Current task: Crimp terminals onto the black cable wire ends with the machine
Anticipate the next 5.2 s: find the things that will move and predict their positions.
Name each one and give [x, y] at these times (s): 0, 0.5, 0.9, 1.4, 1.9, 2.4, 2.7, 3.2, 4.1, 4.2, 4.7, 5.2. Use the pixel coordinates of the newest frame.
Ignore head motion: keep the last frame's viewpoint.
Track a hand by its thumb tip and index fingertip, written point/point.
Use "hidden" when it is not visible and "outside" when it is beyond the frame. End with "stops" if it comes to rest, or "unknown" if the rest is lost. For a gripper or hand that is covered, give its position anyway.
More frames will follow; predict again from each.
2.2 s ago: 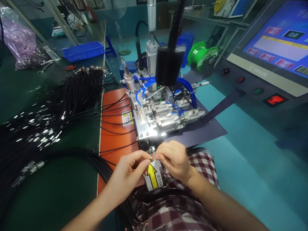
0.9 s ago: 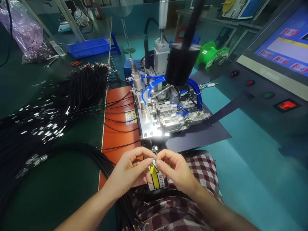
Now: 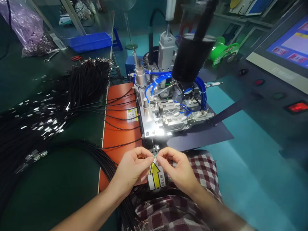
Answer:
black cable with stripped wire ends: [154, 158] [154, 158] [154, 159] [155, 160] [155, 159] [118, 154] [121, 148] stops
left hand: [156, 157]/[152, 161] [156, 157]/[154, 162] [157, 157]/[154, 162] [157, 158]/[154, 163] [156, 158]/[153, 163] [150, 154]/[154, 154] [148, 152]/[156, 148] stops
right hand: [158, 157]/[159, 162] [159, 155]/[158, 159] [157, 156]/[157, 161] [158, 157]/[159, 162] [157, 156]/[157, 160] [160, 148]/[162, 154] [160, 144]/[162, 149] [160, 144]/[163, 149] stops

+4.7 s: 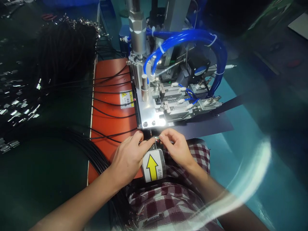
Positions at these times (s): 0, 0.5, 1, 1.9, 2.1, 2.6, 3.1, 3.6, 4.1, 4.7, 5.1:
right hand: [161, 134]/[163, 140] [161, 135]/[161, 141] [159, 136]/[161, 140] [162, 141]/[164, 144] [162, 142]/[163, 145] [161, 141]/[162, 145] [160, 136]/[162, 140] [159, 137]/[161, 141] stops

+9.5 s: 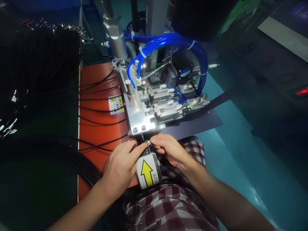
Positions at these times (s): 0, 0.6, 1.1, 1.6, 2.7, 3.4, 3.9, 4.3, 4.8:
black cable with stripped wire ends: [101, 148] [101, 148] [101, 148] [101, 146] [101, 146] [102, 146] [99, 147] [97, 147] [94, 154]
left hand: [139, 152]/[147, 144] [139, 152]/[146, 146] [137, 151]/[145, 145] [137, 151]/[145, 145] [135, 152]/[145, 146] [137, 152]/[147, 144] [137, 152]/[148, 145] [122, 161]/[132, 150] [112, 172]/[125, 152]
right hand: [149, 139]/[156, 146] [151, 138]/[153, 144] [153, 145]/[154, 151] [153, 139]/[156, 146] [154, 139]/[156, 148] [151, 137]/[154, 144] [156, 135]/[157, 145] [151, 138]/[154, 146] [155, 136]/[155, 144]

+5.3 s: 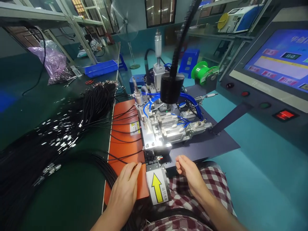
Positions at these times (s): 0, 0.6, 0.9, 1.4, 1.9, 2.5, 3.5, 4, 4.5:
black cable with stripped wire ends: hidden hidden [135, 204] [141, 177] [150, 185] [122, 188] [108, 163] [134, 165] [160, 167]
left hand: [133, 177]/[141, 163] [128, 206]/[131, 215] [132, 199]/[134, 207] [136, 182]/[141, 183] [148, 190]/[151, 195] [111, 179]/[120, 185] [75, 169]/[83, 170] [120, 170]/[122, 172] [160, 168]/[163, 173]
right hand: [177, 155]/[176, 163] [181, 158]/[181, 166] [174, 163]/[177, 173] [168, 168]/[162, 175] [163, 175]/[165, 180] [159, 205]/[157, 208] [153, 189]/[142, 181] [160, 171]/[162, 171] [169, 168]/[170, 169]

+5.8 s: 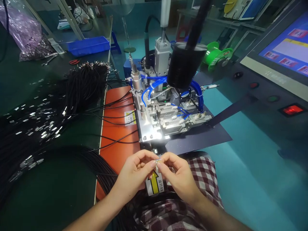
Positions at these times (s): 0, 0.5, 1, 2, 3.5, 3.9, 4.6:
black cable with stripped wire ends: [156, 162] [155, 163] [155, 164] [154, 167] [156, 167] [155, 168] [151, 158]
left hand: [160, 160]/[158, 161] [158, 161]/[155, 164] [157, 162]/[155, 164] [156, 164]/[154, 166] [157, 166]/[155, 170] [156, 167]/[156, 171] [150, 160]/[154, 161]
right hand: [156, 162]/[159, 169] [161, 163]/[160, 164] [157, 161]/[159, 164] [157, 165]/[158, 168] [156, 164]/[160, 170] [157, 165]/[157, 167] [159, 151]/[162, 158]

